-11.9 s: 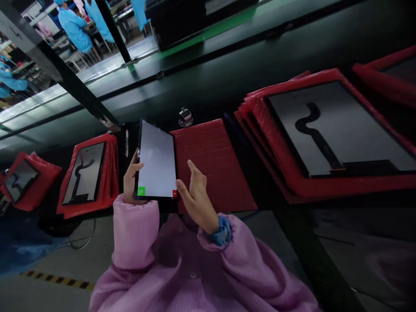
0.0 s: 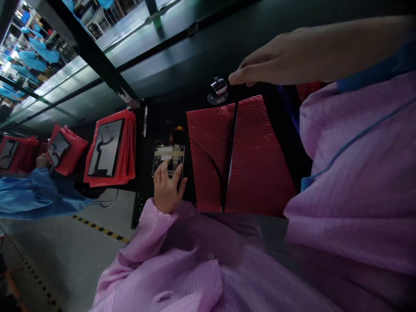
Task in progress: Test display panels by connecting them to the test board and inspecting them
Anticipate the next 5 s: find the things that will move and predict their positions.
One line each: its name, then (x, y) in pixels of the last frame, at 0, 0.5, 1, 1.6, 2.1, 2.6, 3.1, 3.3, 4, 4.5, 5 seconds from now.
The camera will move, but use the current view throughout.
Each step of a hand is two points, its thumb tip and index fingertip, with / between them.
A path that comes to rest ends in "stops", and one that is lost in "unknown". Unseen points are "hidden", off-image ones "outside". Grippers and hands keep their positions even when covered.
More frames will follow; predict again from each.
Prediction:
display panel with flex cable: (230, 156) (230, 163) (226, 158) (220, 146) (228, 159) (228, 159) (228, 159) (228, 159) (228, 159) (228, 159) (229, 143)
red bubble-wrap sleeve: (239, 158) (239, 158) (239, 158) (239, 158) (239, 158) (239, 158) (239, 158) (239, 158) (239, 158) (239, 158) (230, 148)
left hand: (280, 178)/(278, 166) (295, 204)/(299, 181) (292, 189)/(289, 170) (289, 190)/(290, 170) (291, 129)/(295, 122) (291, 138)/(295, 127) (285, 134)/(286, 135) (285, 141)/(288, 137) (288, 144)/(284, 150) (286, 139)/(284, 147) (281, 130)/(265, 105)
right hand: (320, 84)/(328, 93) (346, 82)/(338, 84) (370, 78)/(357, 65) (348, 106)/(345, 101) (291, 141)/(294, 130) (290, 149)/(290, 133) (284, 140)/(289, 146) (285, 145)/(292, 149) (291, 148)/(293, 149) (290, 146)/(294, 148) (334, 106)/(332, 106)

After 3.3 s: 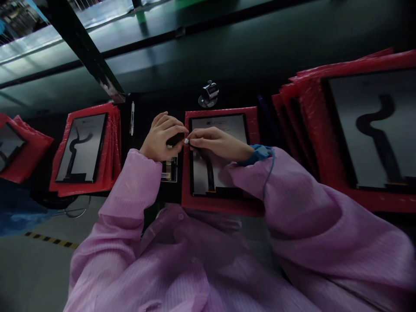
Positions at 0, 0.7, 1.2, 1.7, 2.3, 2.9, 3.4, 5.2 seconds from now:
display panel with flex cable: (219, 159) (219, 159) (219, 159) (217, 141) (236, 107) (162, 125) (12, 120) (75, 104)
red bubble-wrap sleeve: (222, 165) (222, 165) (222, 165) (218, 148) (238, 115) (161, 129) (17, 129) (83, 114)
left hand: (279, 142)/(282, 137) (282, 145)/(277, 152) (281, 139)/(278, 148) (278, 129)/(261, 102) (298, 181)/(270, 147) (248, 169)/(242, 169) (163, 163)/(152, 168) outside
right hand: (283, 145)/(288, 150) (286, 149)/(287, 150) (285, 147)/(288, 149) (321, 111)/(318, 111) (344, 84)/(336, 90) (330, 90)/(324, 98) (312, 107)/(307, 109) outside

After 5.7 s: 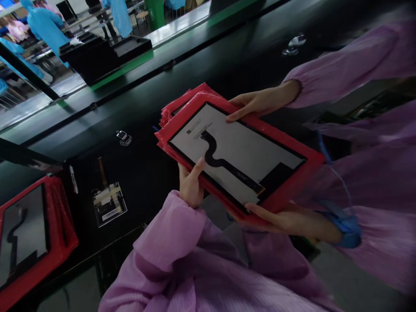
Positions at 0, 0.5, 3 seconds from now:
small stack of panels in red sleeves: (237, 159) (177, 213) outside
left hand: (301, 158)/(286, 150) (247, 185)/(241, 177) (115, 264)/(114, 257)

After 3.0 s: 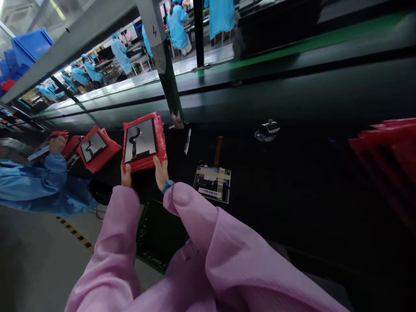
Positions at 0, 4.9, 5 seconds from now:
stack of panels in red sleeves: (146, 151) (182, 102) (182, 102)
small stack of panels in red sleeves: (142, 140) (181, 96) (181, 96)
left hand: (232, 161)/(228, 157) (236, 124)/(237, 124) (235, 127)/(234, 129)
right hand: (252, 158)/(258, 151) (249, 131)/(250, 126) (247, 137)/(247, 132)

